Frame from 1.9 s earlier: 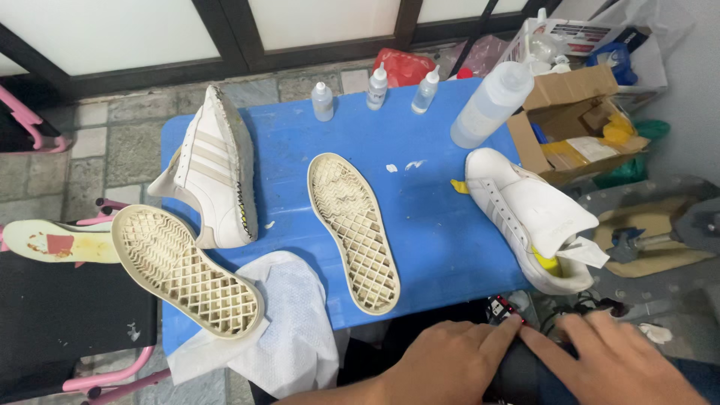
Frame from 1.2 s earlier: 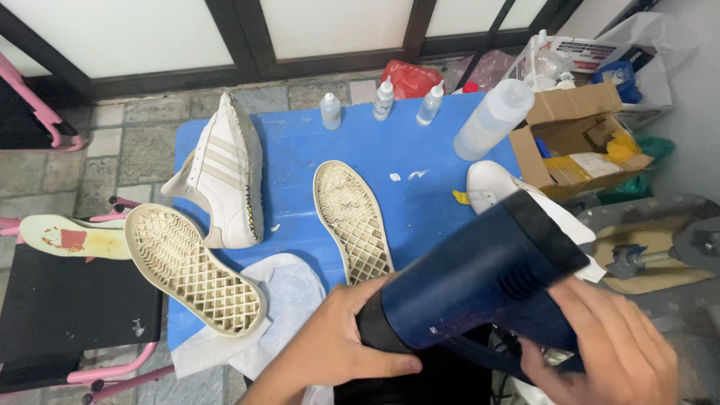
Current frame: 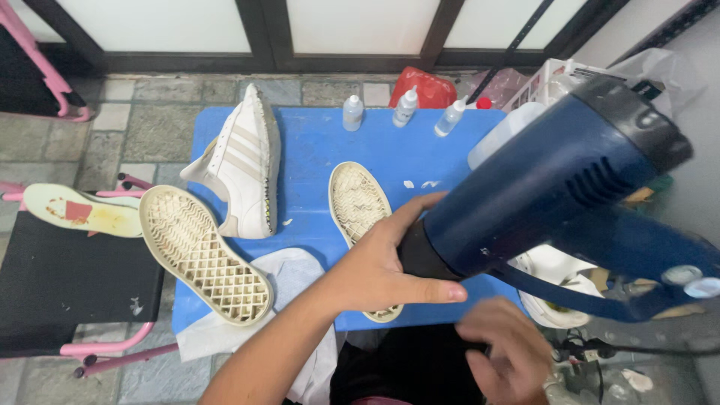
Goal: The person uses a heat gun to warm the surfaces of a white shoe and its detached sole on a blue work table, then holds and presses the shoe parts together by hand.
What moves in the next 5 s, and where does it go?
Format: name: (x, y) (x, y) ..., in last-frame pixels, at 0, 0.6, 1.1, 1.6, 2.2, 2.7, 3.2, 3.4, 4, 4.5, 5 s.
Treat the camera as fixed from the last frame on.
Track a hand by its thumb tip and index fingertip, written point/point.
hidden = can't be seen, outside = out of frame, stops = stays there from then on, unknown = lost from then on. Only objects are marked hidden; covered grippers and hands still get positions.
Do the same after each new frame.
dark blue heat gun: (551, 186) (561, 203) (545, 177) (491, 170) (480, 172) (552, 172) (560, 170) (566, 171) (537, 171) (508, 169) (465, 182)
cream rubber sole: (363, 225) (363, 225) (362, 242) stops
small clear capped bottle: (352, 114) (352, 114) (352, 114) (352, 114) (352, 114) (357, 117) (423, 135) (431, 131) (421, 136) stops
left hand: (461, 298)/(457, 196) (461, 303)/(450, 170) (336, 215)/(311, 191) (311, 202)/(312, 182) (321, 181)/(313, 164) (360, 129)/(348, 103) (421, 152)/(420, 122) (428, 155)/(429, 116) (406, 125)/(400, 84) (406, 124)/(397, 76) (310, 234)/(299, 200)
right hand: (467, 349)/(469, 326) (509, 319)/(511, 175) (433, 201)/(508, 120) (395, 210)/(435, 137) (419, 240)/(421, 171) (480, 222)/(484, 155) (483, 225)/(481, 158) (490, 228)/(476, 159) (450, 220)/(511, 128) (424, 216)/(461, 138) (383, 232)/(424, 158)

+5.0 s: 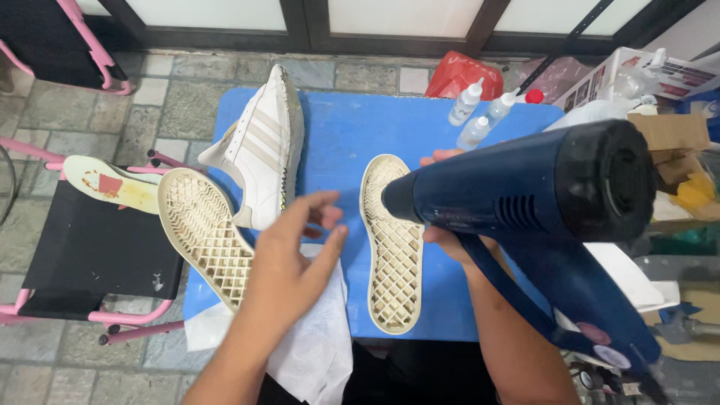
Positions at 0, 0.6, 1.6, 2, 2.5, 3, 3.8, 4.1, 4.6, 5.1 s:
dark blue heat gun: (518, 189) (502, 173) (509, 184) (503, 171) (525, 182) (511, 166) (515, 155) (491, 155) (521, 185) (478, 166)
cream rubber sole: (394, 243) (394, 243) (394, 243) (394, 243) (394, 243) (394, 243) (394, 243) (394, 243) (394, 243) (383, 232)
cream rubber sole: (209, 241) (209, 241) (209, 241) (209, 241) (209, 241) (207, 217) (230, 143) stops
white striped sneaker: (261, 149) (261, 149) (129, 138) (72, 285) (91, 286) stops
white cloth: (309, 335) (309, 335) (309, 335) (309, 335) (309, 335) (266, 319) (240, 266) (219, 263) stops
left hand: (342, 230)/(334, 193) (324, 292)/(271, 253) (157, 232)/(73, 185) (91, 293)/(20, 305) (210, 296)/(160, 278) (245, 277)/(159, 239) (234, 212)/(179, 158) (295, 257)/(279, 225) (376, 330)/(346, 254) (380, 330)/(338, 245)
right hand: (420, 235)/(472, 158) (423, 226)/(441, 166) (412, 209)/(455, 149) (418, 233)/(439, 167) (419, 210)/(449, 150) (425, 221)/(453, 161) (434, 224)/(453, 156) (449, 232)/(467, 172) (418, 226)/(463, 152) (435, 253)/(447, 196)

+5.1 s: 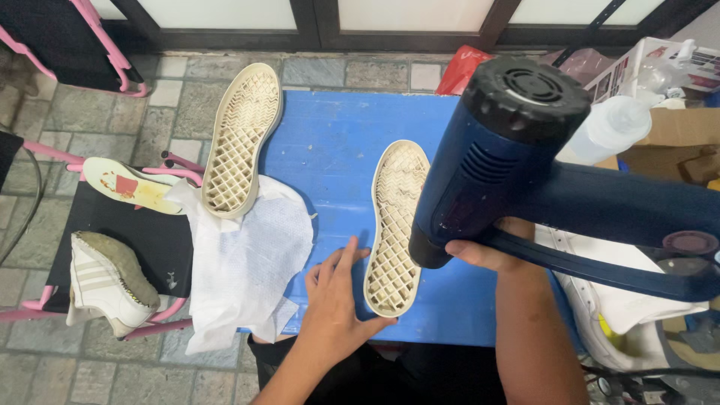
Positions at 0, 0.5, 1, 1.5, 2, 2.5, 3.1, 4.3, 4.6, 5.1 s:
dark blue heat gun: (495, 158) (574, 177) (548, 192) (681, 186) (707, 153) (663, 103) (553, 123) (547, 143) (536, 143) (519, 162)
white striped sneaker: (608, 292) (608, 292) (608, 292) (669, 291) (559, 276) (419, 333) (293, 259) (266, 241) (273, 244) (278, 259)
left hand: (394, 326)/(351, 241) (314, 268)/(317, 261) (343, 310)/(342, 306) (597, 315)/(586, 243) (554, 303)/(538, 230) (395, 373)/(412, 330) (271, 298)/(260, 255) (266, 267)/(304, 251) (268, 280)/(292, 256) (319, 363)/(322, 328)
right hand: (450, 248)/(462, 189) (443, 229)/(485, 156) (466, 271)/(485, 191) (547, 249)/(593, 158) (577, 238)/(627, 134) (552, 171)/(625, 89) (451, 172)/(481, 126) (458, 197)/(496, 137) (445, 204)/(475, 147) (446, 227)/(459, 194)

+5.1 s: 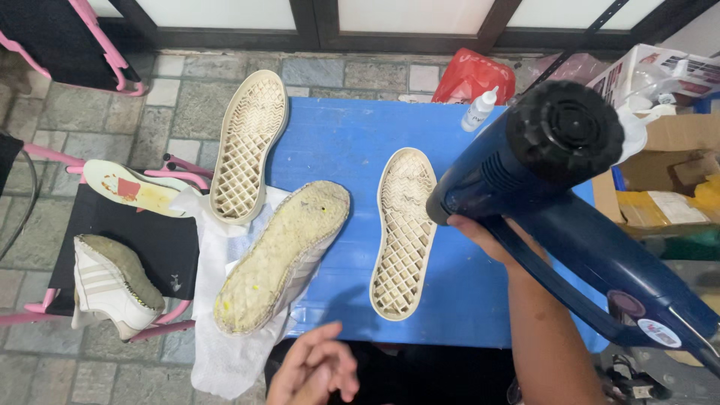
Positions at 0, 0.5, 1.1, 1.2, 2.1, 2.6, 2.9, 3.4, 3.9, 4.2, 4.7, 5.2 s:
dark blue heat gun: (523, 163) (555, 134) (523, 169) (527, 153) (488, 170) (528, 163) (541, 173) (574, 159) (545, 162) (593, 180) (502, 164) (525, 181)
white striped sneaker: (281, 256) (271, 248) (271, 238) stops
left hand: (322, 361)/(324, 326) (281, 301)/(201, 263) (293, 403)/(264, 352) (306, 391)/(292, 345) (364, 270)/(366, 264) (377, 278)/(377, 263) (379, 307)/(363, 266) (383, 318)/(369, 267) (381, 313)/(371, 265) stops
right hand: (449, 227)/(462, 194) (452, 178)/(489, 130) (463, 242)/(473, 180) (458, 219)/(478, 164) (456, 254)/(457, 198) (442, 205)/(478, 150) (440, 198)/(497, 127) (474, 210)/(502, 148) (451, 210)/(500, 147) (482, 212)/(527, 151) (461, 231)/(477, 178) (444, 209)/(476, 162)

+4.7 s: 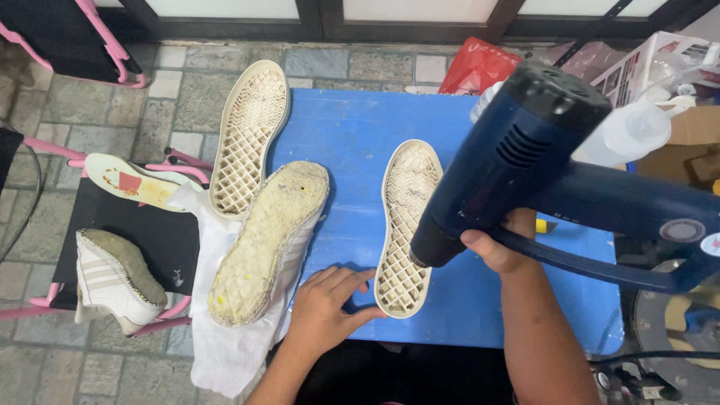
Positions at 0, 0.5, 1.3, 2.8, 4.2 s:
dark blue heat gun: (506, 163) (529, 180) (542, 167) (492, 158) (529, 164)
left hand: (386, 314)/(373, 272) (387, 315)/(373, 272) (385, 315)/(372, 272) (385, 315)/(372, 273) (377, 326)/(351, 302)
right hand: (463, 233)/(479, 177) (446, 209)/(479, 161) (478, 247)/(481, 160) (458, 232)/(472, 179) (464, 226)/(490, 180)

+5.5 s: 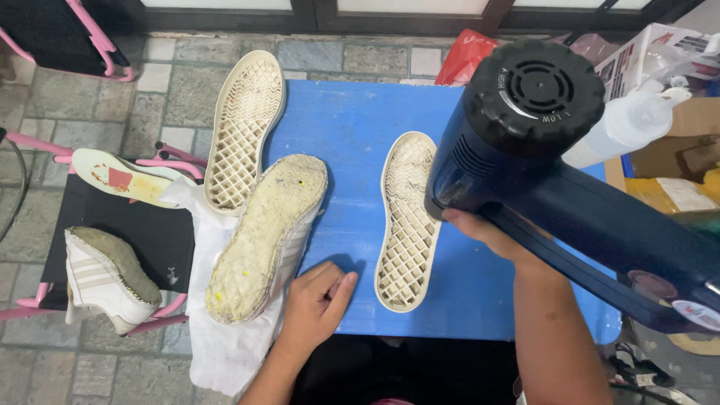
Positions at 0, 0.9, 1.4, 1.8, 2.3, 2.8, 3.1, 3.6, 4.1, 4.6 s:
dark blue heat gun: (501, 146) (505, 156) (511, 153) (572, 167) (602, 149) (544, 150) (561, 166) (589, 147) (515, 140) (598, 140)
left hand: (352, 275)/(338, 292) (346, 269)/(345, 270) (348, 271)/(346, 260) (347, 271)/(341, 253) (346, 270)/(341, 254) (351, 279)/(343, 256) (407, 323)/(356, 245) (425, 304)/(369, 252) (424, 304)/(366, 253) (405, 337)/(350, 247)
right hand: (451, 218)/(464, 177) (462, 238)/(459, 198) (461, 215)/(475, 175) (467, 197)/(490, 156) (521, 239)/(517, 157) (479, 231)/(491, 181) (467, 198)/(486, 165) (477, 207)/(495, 151) (454, 212)/(466, 183) (522, 223)/(496, 171)

